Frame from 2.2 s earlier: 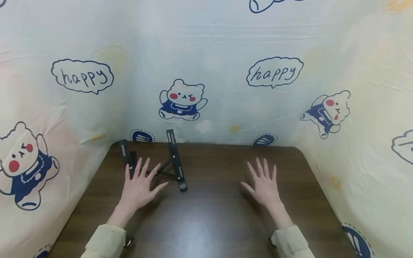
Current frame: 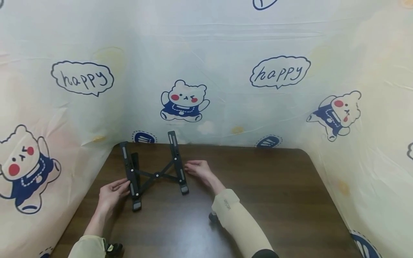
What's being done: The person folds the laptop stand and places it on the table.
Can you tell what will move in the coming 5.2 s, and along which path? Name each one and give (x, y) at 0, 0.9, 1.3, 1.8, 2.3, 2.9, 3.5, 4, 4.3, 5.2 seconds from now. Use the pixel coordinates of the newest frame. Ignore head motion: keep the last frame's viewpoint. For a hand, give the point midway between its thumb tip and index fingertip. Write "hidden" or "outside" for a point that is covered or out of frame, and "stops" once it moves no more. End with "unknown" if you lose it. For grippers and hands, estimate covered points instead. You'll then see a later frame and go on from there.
black folding laptop stand: (157, 175) (159, 177) (165, 178) (170, 178) (175, 179) (180, 181) (188, 182) (194, 183) (196, 182) (198, 180)
left hand: (120, 182) (124, 184) (130, 184) (136, 183) (142, 182) (149, 184) (156, 184) (163, 183) (166, 182) (169, 181)
right hand: (181, 164) (174, 168) (180, 170) (186, 172) (192, 175) (197, 180) (206, 181) (212, 183) stops

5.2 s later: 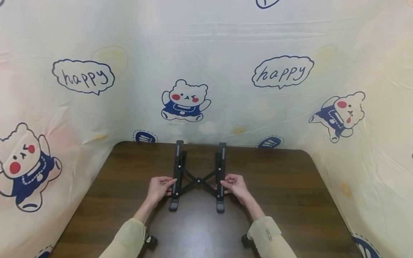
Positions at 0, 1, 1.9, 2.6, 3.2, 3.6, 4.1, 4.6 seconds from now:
black folding laptop stand: (199, 181) (202, 177) (207, 174) (209, 173) (212, 172) (214, 172) (215, 171) (217, 171)
left hand: (169, 181) (175, 181) (184, 182) (188, 183) (195, 183) (198, 183) (201, 183) (205, 183)

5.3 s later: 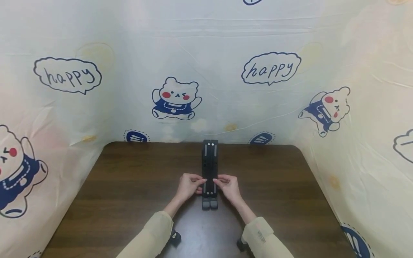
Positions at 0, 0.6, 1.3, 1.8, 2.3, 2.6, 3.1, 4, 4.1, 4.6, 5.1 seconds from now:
left hand: (199, 181) (197, 187) (198, 188) (197, 188) (198, 188) (199, 187) (198, 185) (194, 180) (193, 179) stops
right hand: (208, 179) (218, 158) (209, 146) (209, 148) (211, 149) (213, 149) (216, 150) (220, 151) stops

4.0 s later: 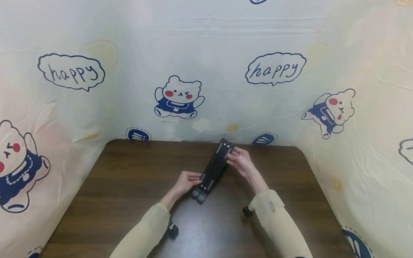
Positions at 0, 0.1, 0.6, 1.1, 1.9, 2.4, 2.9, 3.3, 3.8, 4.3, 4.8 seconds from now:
left hand: (195, 179) (195, 179) (194, 176) (193, 176) (189, 178) (188, 187) (188, 190) (188, 190) (184, 189) (181, 187) (179, 185)
right hand: (222, 151) (223, 151) (223, 152) (223, 153) (230, 148) (231, 153) (227, 158) (228, 159) (227, 143) (225, 147) (226, 149)

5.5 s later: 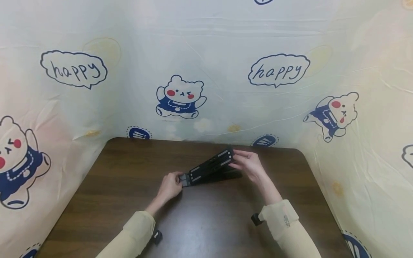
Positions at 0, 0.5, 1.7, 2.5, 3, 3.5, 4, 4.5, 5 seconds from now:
right hand: (228, 154) (227, 157) (235, 161) (230, 177) (231, 179) (229, 179) stops

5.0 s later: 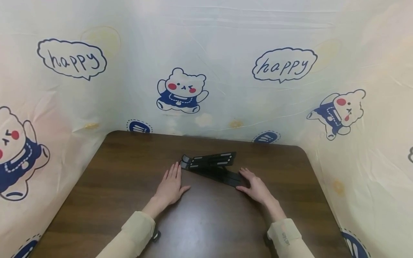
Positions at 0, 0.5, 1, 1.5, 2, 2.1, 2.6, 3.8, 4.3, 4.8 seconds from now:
left hand: (178, 176) (181, 176) (185, 174) (189, 174) (192, 177) (193, 179) (196, 181) stops
right hand: (232, 179) (231, 181) (229, 185) (226, 189) (223, 190) (223, 188) (221, 189) (215, 197) (213, 198) (210, 200)

